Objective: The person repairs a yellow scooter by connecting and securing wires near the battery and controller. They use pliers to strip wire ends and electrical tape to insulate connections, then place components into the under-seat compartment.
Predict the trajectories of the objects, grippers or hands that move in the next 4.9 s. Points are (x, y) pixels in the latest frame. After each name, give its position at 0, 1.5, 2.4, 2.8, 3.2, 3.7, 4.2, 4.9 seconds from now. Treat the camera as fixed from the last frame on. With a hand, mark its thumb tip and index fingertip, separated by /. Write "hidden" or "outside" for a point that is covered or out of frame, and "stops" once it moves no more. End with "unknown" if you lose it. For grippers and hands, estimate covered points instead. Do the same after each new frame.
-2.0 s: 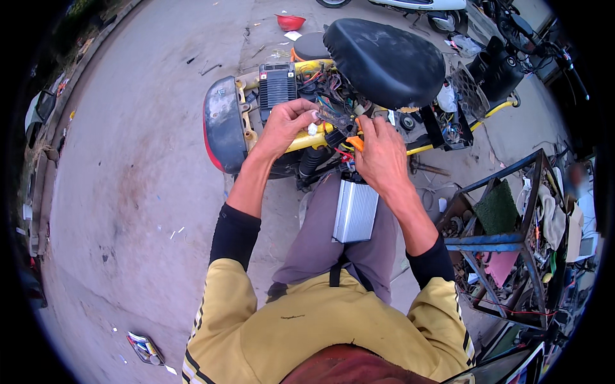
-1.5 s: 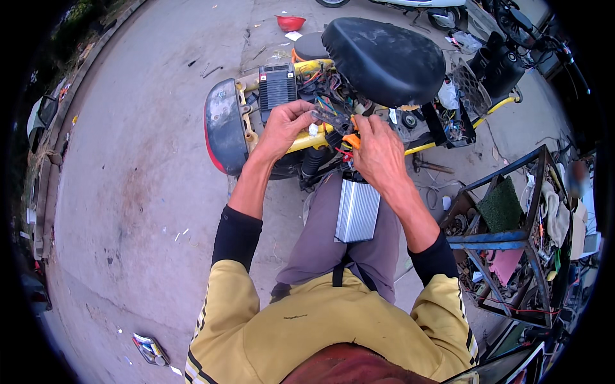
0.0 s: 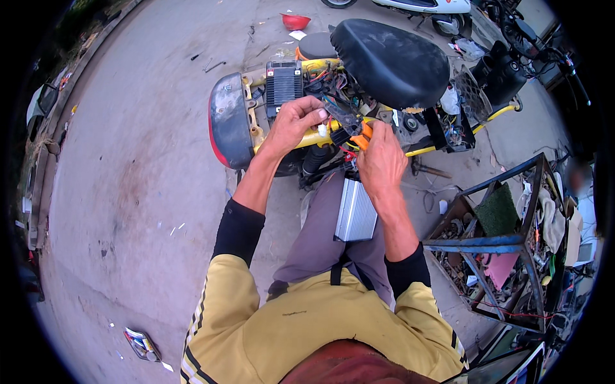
orange-handled wire stripping pliers: (354, 129) (362, 125) (347, 130) (349, 128) (353, 126) (492, 90) (413, 52) (423, 208)
right hand: (367, 144)/(372, 126) (367, 138)/(379, 112) (357, 142)/(362, 121) (363, 138)/(366, 127) (365, 136)/(370, 127) (450, 87)/(474, 88) (405, 56)/(426, 41) (334, 174)/(330, 163)

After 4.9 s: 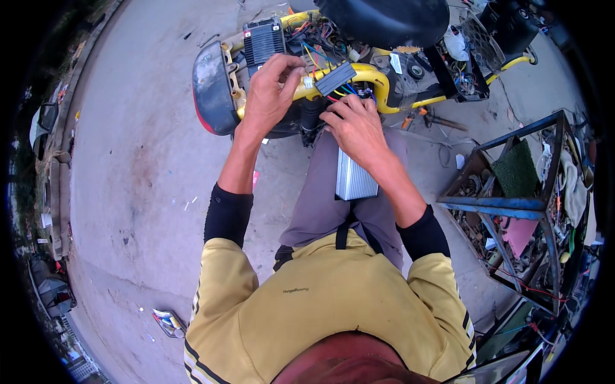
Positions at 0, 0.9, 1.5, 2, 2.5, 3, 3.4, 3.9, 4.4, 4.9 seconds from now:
thin wires with white connector: (307, 81) (310, 77) (296, 73) (289, 69) (285, 65) stops
black terminal block with colored wires: (335, 79) (341, 72) (318, 75) (310, 72) (303, 67) (303, 64) (299, 65) stops
left hand: (300, 71)/(301, 66) (296, 75)/(297, 70) (287, 81)/(290, 74) (282, 78)/(284, 69) (280, 70)/(276, 68) (283, 65)/(285, 70) (276, 64)/(280, 70) stops
right hand: (332, 128)/(327, 117) (319, 83)/(321, 80) (302, 77)/(304, 71) (294, 76)/(294, 69) (292, 73)/(291, 60) (290, 68)/(291, 64) (289, 67)/(292, 63) (288, 69)/(291, 64) (290, 73)/(289, 61) (292, 66)/(291, 62)

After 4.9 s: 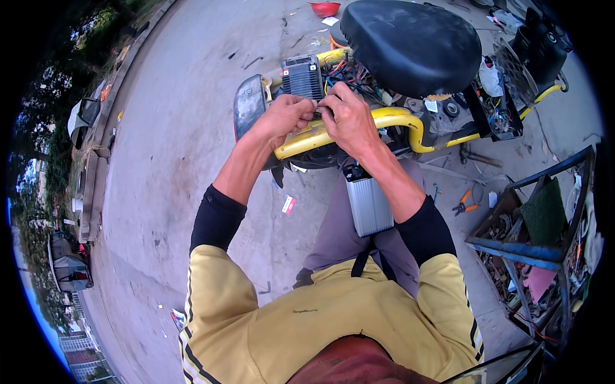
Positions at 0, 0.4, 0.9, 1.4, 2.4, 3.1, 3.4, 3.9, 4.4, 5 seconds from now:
left hand: (314, 103)/(312, 112) (315, 110)/(316, 107) (310, 108)/(314, 97) (315, 102)/(312, 109) (314, 106)/(311, 110) (313, 105)/(309, 103) (311, 106)/(310, 104) (313, 107)/(310, 102) (309, 111)/(315, 104) (314, 106)/(310, 112)

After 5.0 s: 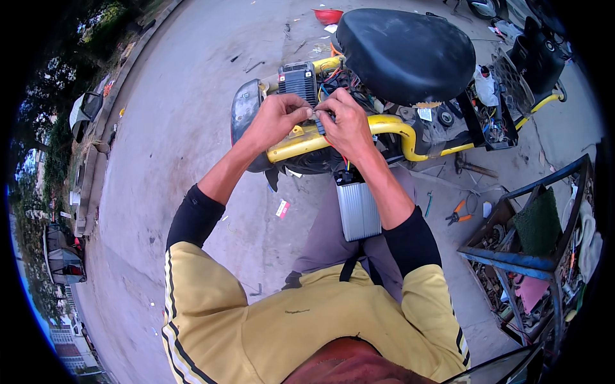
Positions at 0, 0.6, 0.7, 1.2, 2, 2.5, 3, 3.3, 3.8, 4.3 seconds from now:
thin wires with white connector: (313, 112) (322, 111) (320, 109) (319, 110) (321, 110) (324, 109) (332, 113) (339, 116) (351, 120) (351, 122)
black terminal block with colored wires: (322, 125) (328, 124) (325, 124) (326, 124) (327, 126) (327, 125) (334, 129) (338, 131) (360, 133) (347, 133)
left hand: (310, 111)/(306, 116) (318, 110)/(319, 115) (315, 111)/(313, 117) (312, 115)/(313, 108) (314, 112)/(310, 111) (312, 117)/(316, 108) (326, 112)/(323, 109) (333, 114)/(331, 112) (345, 124)/(338, 119) (340, 122)/(345, 116)
right hand: (321, 113)/(320, 109) (327, 111)/(325, 108) (325, 112)/(323, 108) (325, 113)/(324, 109) (325, 114)/(325, 109) (326, 114)/(325, 110) (335, 125)/(338, 118) (344, 121)/(346, 119) (354, 128)/(354, 124) (360, 125)/(360, 123)

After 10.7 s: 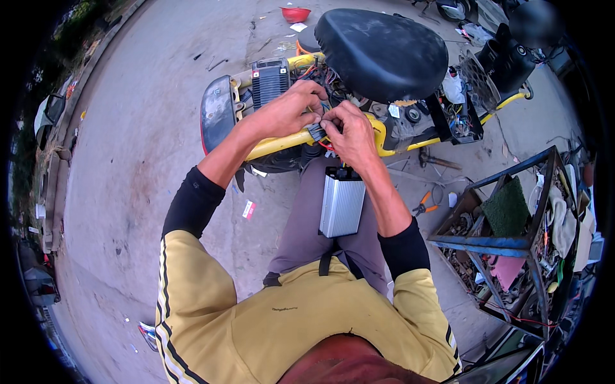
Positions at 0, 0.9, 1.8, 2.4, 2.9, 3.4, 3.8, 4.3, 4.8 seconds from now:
black electrical tape roll: (412, 113) (415, 115) (403, 160) (386, 157) (382, 154) (384, 150) (384, 147) (387, 147) (391, 147)
thin wires with white connector: (321, 117) (319, 112) (302, 123) stops
left hand: (315, 120)/(315, 116) (304, 123)/(312, 119) (380, 184)/(400, 148) (371, 174)/(377, 154) (368, 170)/(371, 155) (364, 165)/(368, 151) (364, 163)/(367, 149) (363, 161)/(369, 146) (367, 162)/(372, 147)
right hand: (324, 124)/(329, 122) (417, 127)/(415, 117) (410, 166)/(405, 158) (379, 175)/(387, 158) (374, 170)/(384, 155) (369, 165)/(381, 153) (369, 164)/(381, 152) stops

